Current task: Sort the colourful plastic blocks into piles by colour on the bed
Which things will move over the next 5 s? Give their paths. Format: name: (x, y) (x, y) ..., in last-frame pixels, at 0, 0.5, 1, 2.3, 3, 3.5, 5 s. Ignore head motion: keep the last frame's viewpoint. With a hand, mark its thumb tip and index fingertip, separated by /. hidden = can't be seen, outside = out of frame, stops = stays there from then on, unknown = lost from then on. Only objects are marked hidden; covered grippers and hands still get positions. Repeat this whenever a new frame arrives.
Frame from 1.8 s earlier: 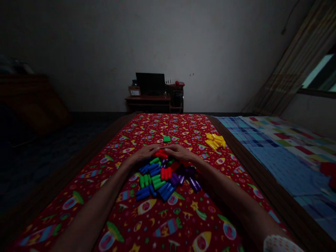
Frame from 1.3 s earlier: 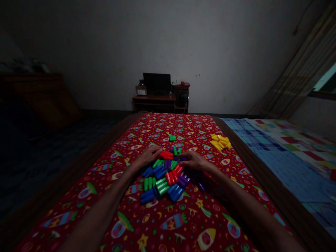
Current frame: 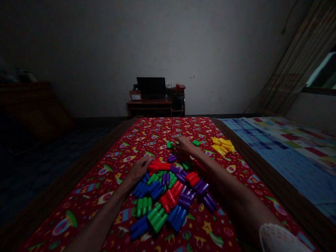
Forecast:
small green block: (170, 145) (189, 139) stops
small green block: (185, 167) (185, 167) (185, 161) (190, 146) stops
small green block: hidden hidden hidden hidden (196, 146) (199, 154) hidden
green block: hidden hidden hidden hidden (170, 171) (165, 175) (174, 157)
small blue block: hidden hidden hidden hidden (160, 180) (160, 180) (163, 160)
red block: (155, 166) (155, 166) (155, 166) (147, 159) (148, 158) (148, 158) hidden
left hand: (154, 159)/(156, 163) (153, 159)/(157, 162) (154, 159)/(157, 162) (151, 159)/(150, 153) (150, 160)/(150, 154) (150, 160)/(151, 154) (164, 164)/(166, 162)
right hand: (176, 145)/(175, 144) (190, 141)/(188, 138) (184, 165)/(183, 162) (171, 178)/(172, 175) (199, 145)/(197, 143) (171, 174)/(169, 173) (178, 162)/(172, 149)

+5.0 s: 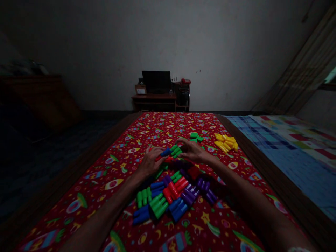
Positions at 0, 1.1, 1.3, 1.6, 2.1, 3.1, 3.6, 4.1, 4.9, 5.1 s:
green block: (176, 150) (199, 141) (200, 140) (200, 140) (200, 140) hidden hidden hidden hidden hidden
green block: (157, 171) (157, 171) (157, 171) (157, 171) (162, 172) (161, 165) (163, 160) (181, 140) (199, 145) (199, 145)
small green block: hidden (165, 166) (165, 166) (165, 166) (173, 156) (188, 136) (201, 138) stops
left hand: (166, 158)/(168, 155) (157, 153)/(159, 149) (156, 154)/(159, 149) (157, 153)/(159, 152) (159, 176)/(160, 171) (160, 169)/(159, 167) (164, 163)/(165, 158) (167, 153)/(166, 161) (147, 176)/(154, 169) (148, 180)/(156, 171)
right hand: (179, 156)/(175, 143) (201, 146)/(201, 144) (201, 139)/(200, 137) (177, 160)/(173, 161) (168, 169)/(163, 167) (191, 140)/(189, 139) (202, 133)/(199, 134) (184, 145)/(182, 146) (171, 181)/(167, 181) (180, 175)/(177, 175)

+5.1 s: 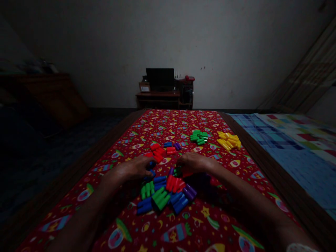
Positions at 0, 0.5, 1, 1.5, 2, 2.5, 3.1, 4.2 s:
green block: (178, 172) (194, 137) (192, 138) (192, 138) (193, 138) (193, 138) (193, 138) hidden
green three-prong block: (148, 190) (147, 190) (148, 186) (177, 143) (203, 142) stops
green three-prong block: (161, 199) (161, 199) (161, 199) (161, 199) (161, 199) (161, 199) (161, 199) (204, 132)
blue three-prong block: (179, 202) (179, 202) (179, 202) (179, 202) (177, 188) (175, 178) (161, 183) (160, 191)
red block: (173, 184) (173, 184) (173, 184) (173, 184) (173, 174) (173, 165) (167, 160) (166, 173)
small red block: (195, 169) (195, 169) (195, 169) (195, 169) (195, 169) (203, 167) hidden (181, 157)
purple two-prong block: (210, 192) (210, 192) (210, 192) (210, 192) (210, 192) (198, 188) hidden (185, 172)
purple three-prong block: (190, 192) (190, 192) (190, 192) (190, 192) (196, 191) (182, 173) hidden hidden
left hand: (150, 175)/(158, 166) (143, 183)/(150, 173) (142, 189)/(145, 186) (164, 162)/(163, 156) (184, 215)/(197, 196) (167, 175)/(172, 160) (157, 148)/(162, 147) (148, 150)/(149, 146)
right hand: (181, 171)/(178, 171) (195, 138)/(196, 141) (192, 135)/(191, 140) (179, 147)/(180, 149) (207, 141)/(209, 141) (202, 177)/(196, 159) (174, 186)/(172, 161) (205, 132)/(203, 138)

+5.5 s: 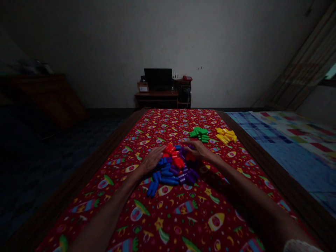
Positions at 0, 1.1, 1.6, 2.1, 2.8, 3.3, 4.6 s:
small red block: (191, 157) (215, 161) stops
purple block: hidden (194, 176) (199, 168) (213, 156) (227, 143) hidden (242, 151)
left hand: (162, 154)/(166, 148) (182, 167)/(184, 162) (188, 168)/(189, 162) (188, 165)/(187, 156) (194, 187)/(196, 176) (192, 170)/(192, 168) (186, 172)/(187, 160)
right hand: (184, 149)/(180, 144) (197, 173)/(191, 172) (200, 167)/(195, 160) (232, 149)/(233, 147) (223, 146)/(221, 144) (215, 153)/(213, 152) (194, 166)/(189, 157)

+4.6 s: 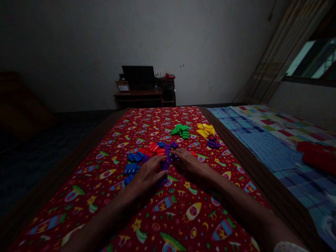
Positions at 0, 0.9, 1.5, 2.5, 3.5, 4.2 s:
small red block: hidden hidden hidden (168, 169) (168, 187) (220, 147)
left hand: (166, 170)/(167, 158) (164, 162)/(166, 150) (168, 161)/(170, 156) (167, 160)/(165, 153) (161, 166)/(165, 164) (162, 179)/(168, 172)
right hand: (174, 163)/(169, 155) (216, 141)/(219, 144) (170, 166)/(165, 162) (169, 174)/(163, 166) (176, 187)/(167, 179) (220, 142)/(218, 142)

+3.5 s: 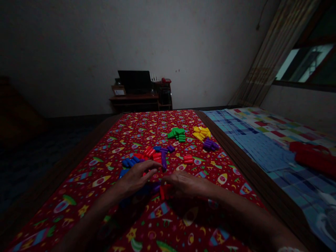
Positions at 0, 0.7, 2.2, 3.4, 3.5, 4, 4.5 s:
small red block: (164, 192) (215, 150) (215, 150) hidden hidden hidden hidden
purple block: (150, 164) (150, 164) (150, 164) (154, 160) (163, 166) (216, 148) (216, 149)
left hand: (157, 170)/(161, 169) (158, 184)/(165, 176) (166, 170)/(164, 164) (158, 162)/(158, 156) (164, 168)/(164, 163) (165, 177)/(168, 173) (164, 166)/(166, 164)
right hand: (172, 191)/(163, 184) (216, 145)/(214, 144) (169, 174)/(162, 171) (175, 165)/(171, 165) (168, 165)/(165, 163) (218, 145)/(217, 148) (217, 137)/(213, 139)

